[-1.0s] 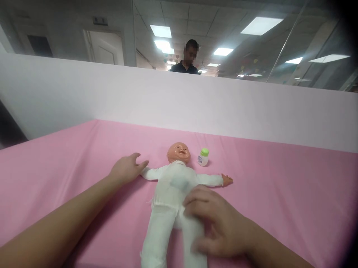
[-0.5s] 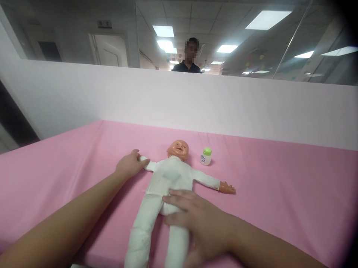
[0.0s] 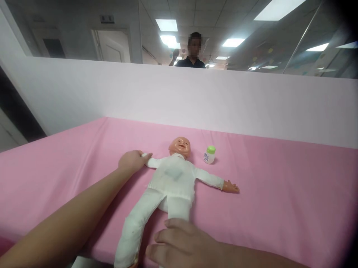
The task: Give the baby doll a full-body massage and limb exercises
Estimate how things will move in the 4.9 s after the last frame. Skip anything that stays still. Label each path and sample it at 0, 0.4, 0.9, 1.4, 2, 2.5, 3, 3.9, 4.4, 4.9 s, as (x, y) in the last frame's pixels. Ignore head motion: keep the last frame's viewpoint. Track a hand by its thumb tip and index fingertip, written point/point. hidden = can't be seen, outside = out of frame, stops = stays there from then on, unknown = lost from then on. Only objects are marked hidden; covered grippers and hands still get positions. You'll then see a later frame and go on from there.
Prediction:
left hand: (151, 153)/(143, 161) (151, 155)/(141, 145) (161, 157)/(162, 145) (167, 165)/(171, 157) (150, 148)/(146, 144) (168, 166)/(173, 157) (146, 150)/(144, 148) (148, 149)/(147, 150) (165, 163)/(167, 154) (148, 150)/(146, 151)
right hand: (155, 266)/(150, 263) (197, 205)/(195, 191) (195, 183)/(190, 166) (192, 181)/(186, 166) (172, 262)/(172, 256) (190, 192)/(185, 178) outside (175, 255)/(173, 240) (188, 213)/(185, 198) (179, 244)/(175, 230)

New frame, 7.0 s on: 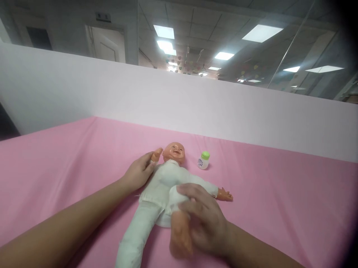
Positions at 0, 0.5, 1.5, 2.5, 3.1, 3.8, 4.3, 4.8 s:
baby doll in white clothes: (167, 185) (168, 186) (169, 186) (173, 187) (174, 188) (180, 182) stops
left hand: (155, 162)/(157, 154) (147, 156)/(145, 154) (139, 154)/(134, 151) (152, 182)/(165, 169) (150, 194)/(165, 171) (162, 208)/(178, 183) (168, 247)/(186, 242) (168, 229)/(180, 229)
right hand: (182, 221)/(182, 210) outside (167, 267)/(165, 267) (209, 188)/(212, 189) (214, 187)/(223, 186) (222, 169)/(226, 165) (219, 168)/(230, 161) (211, 166)/(220, 160)

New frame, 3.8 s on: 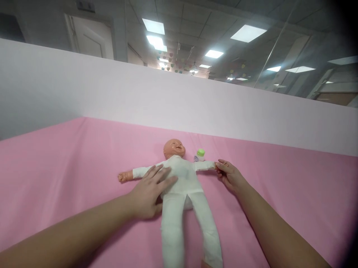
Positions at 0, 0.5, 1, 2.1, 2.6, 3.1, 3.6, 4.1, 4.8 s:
left hand: (164, 204)/(177, 179) (174, 236)/(189, 230) (172, 221)/(183, 220) (175, 234)/(187, 228) (170, 191)/(179, 181) (179, 221)/(195, 213) (176, 206)/(187, 196) (177, 218)/(193, 209) (181, 240)/(201, 224)
right hand: (217, 163)/(220, 160) (214, 162)/(223, 156) (207, 161)/(214, 156) (208, 162)/(212, 154) (195, 170)/(192, 160) unknown

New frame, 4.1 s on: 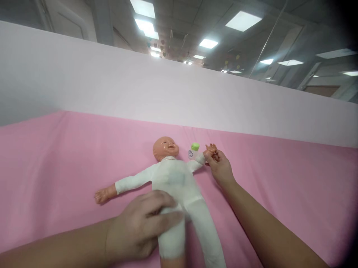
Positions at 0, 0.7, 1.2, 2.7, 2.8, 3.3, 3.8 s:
left hand: (168, 224)/(186, 214) (172, 252)/(195, 233) (153, 189)/(167, 179) (169, 245)/(191, 228) (169, 242)/(191, 227) (156, 186)/(165, 177) (168, 248)/(188, 236)
right hand: (205, 155)/(206, 150) (205, 157)/(205, 153) (188, 167)/(186, 158) (207, 156)/(207, 156) (206, 159)/(207, 159) (183, 171)/(179, 166) (207, 158)/(207, 160)

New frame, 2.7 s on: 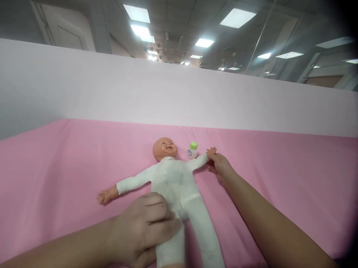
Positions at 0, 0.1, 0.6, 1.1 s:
left hand: (168, 240)/(188, 223) (167, 238)/(188, 222) (156, 186)/(164, 177) (167, 243)/(185, 231)
right hand: (206, 154)/(206, 154) (205, 157)/(206, 157) (182, 170)/(178, 166) (206, 156)/(206, 158)

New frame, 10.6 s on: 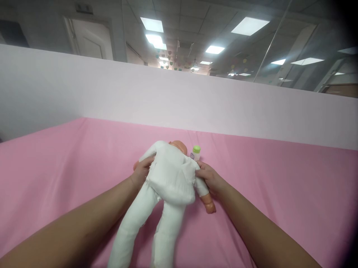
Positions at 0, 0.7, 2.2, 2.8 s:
right hand: (194, 173)/(190, 168) (197, 169)/(196, 170) (184, 192)/(178, 170) (181, 194)/(185, 194)

